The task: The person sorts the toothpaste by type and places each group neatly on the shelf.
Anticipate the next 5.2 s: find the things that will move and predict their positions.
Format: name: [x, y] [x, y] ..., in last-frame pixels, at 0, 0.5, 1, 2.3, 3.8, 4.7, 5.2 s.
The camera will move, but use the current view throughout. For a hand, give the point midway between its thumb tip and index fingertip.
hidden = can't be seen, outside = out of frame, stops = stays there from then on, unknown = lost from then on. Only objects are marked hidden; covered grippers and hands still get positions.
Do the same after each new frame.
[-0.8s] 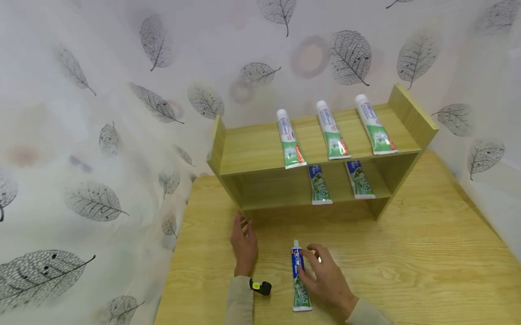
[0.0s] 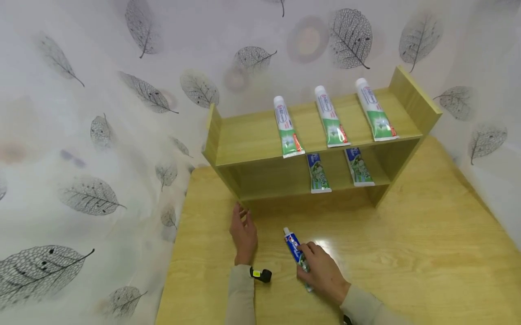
blue and green Crest toothpaste tube: [300, 259] [300, 256] [301, 255] [301, 240] [280, 174] stops
right hand: [298, 259] [298, 256] [300, 256] [301, 247] [278, 179] [270, 183] [271, 182]

